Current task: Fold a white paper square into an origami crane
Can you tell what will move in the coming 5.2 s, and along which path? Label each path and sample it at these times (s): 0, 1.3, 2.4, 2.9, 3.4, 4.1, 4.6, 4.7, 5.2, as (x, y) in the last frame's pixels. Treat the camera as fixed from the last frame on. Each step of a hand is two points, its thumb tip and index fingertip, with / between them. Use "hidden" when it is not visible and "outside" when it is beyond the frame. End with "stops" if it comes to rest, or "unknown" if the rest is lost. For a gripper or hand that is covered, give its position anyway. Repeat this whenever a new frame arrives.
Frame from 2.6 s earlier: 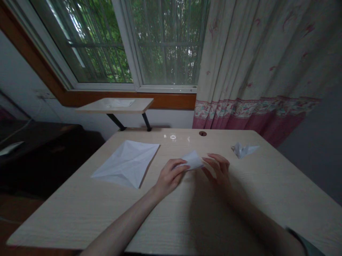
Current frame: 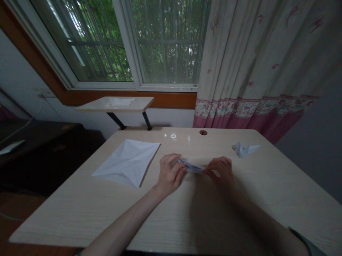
left hand: (183, 168)/(185, 167) (174, 156)/(175, 160) (174, 157)/(175, 160) (174, 157)/(175, 160) (178, 161)/(177, 160) (171, 158)/(171, 157) (179, 161)/(178, 159) (181, 163)/(181, 160) (190, 176)/(188, 164)
right hand: (205, 168)/(208, 171) (201, 169)/(195, 166) (213, 157)/(212, 152) (214, 155)/(213, 156) (210, 158)/(211, 159) (218, 152)/(216, 154) (213, 158)/(212, 160) (212, 161)/(210, 161) (206, 168)/(204, 166)

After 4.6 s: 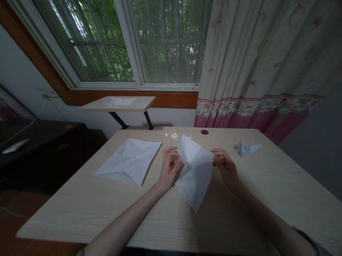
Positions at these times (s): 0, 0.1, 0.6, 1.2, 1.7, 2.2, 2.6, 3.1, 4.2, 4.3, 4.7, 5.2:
white origami paper sheet: (195, 169) (195, 169) (195, 167) (195, 167) (194, 165) (192, 170) (189, 166) (191, 162) (197, 161) (197, 160) (203, 165) (201, 166)
left hand: (180, 160)/(180, 158) (182, 162)/(183, 159) (191, 175)/(189, 163) (188, 169)/(189, 168) (191, 178)/(195, 175) (184, 168)/(187, 167) (176, 155)/(175, 157) (176, 156)/(176, 156) (183, 161)/(183, 162) (184, 162)/(184, 163) (188, 163)/(190, 159) (195, 169)/(198, 166)
right hand: (215, 157)/(213, 159) (213, 160)/(211, 160) (207, 167)/(205, 165) (206, 168)/(202, 167) (203, 176)/(196, 175) (212, 160)/(210, 153) (207, 161)/(202, 162) (207, 164)/(201, 155) (207, 180)/(205, 152) (201, 183)/(203, 152) (216, 155)/(209, 156) (216, 152)/(211, 152)

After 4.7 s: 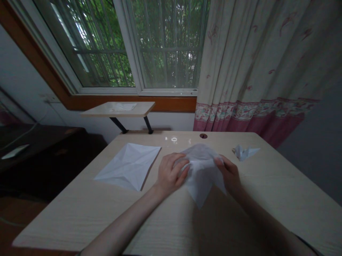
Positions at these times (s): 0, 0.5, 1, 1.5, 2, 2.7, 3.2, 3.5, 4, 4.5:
white origami paper sheet: (202, 169) (200, 171) (200, 172) (201, 172) (200, 176) (200, 178) (196, 183) (196, 184) (194, 183) (191, 176)
left hand: (187, 167)/(189, 163) (195, 174)/(197, 170) (195, 176)/(198, 169) (194, 176)/(197, 170) (195, 180)/(197, 175) (193, 177)/(195, 171) (171, 153)/(179, 154) (182, 164)/(182, 155) (179, 160)/(179, 161) (174, 156)/(172, 159)
right hand: (215, 159)/(208, 160) (214, 156)/(210, 156) (214, 157)/(208, 155) (214, 157)/(208, 155) (208, 157)/(204, 160) (208, 161)/(201, 159) (209, 166)/(199, 173) (208, 166)/(199, 176) (207, 164)/(203, 165) (206, 167)/(206, 172)

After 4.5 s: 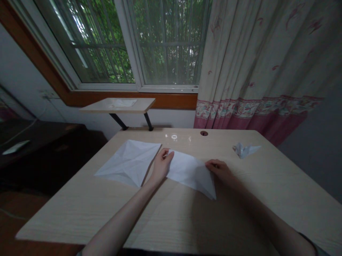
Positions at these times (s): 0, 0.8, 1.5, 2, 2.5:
white origami paper sheet: (191, 173) (197, 169) (196, 180) (197, 175) (192, 170)
left hand: (174, 153)/(172, 156) (187, 166)/(183, 167) (190, 173)/(192, 165) (189, 168)/(188, 158) (185, 169)/(191, 166)
right hand: (206, 164)/(206, 169) (207, 162)/(206, 165) (204, 168)/(207, 172) (204, 164)/(207, 163) (201, 172)/(196, 169)

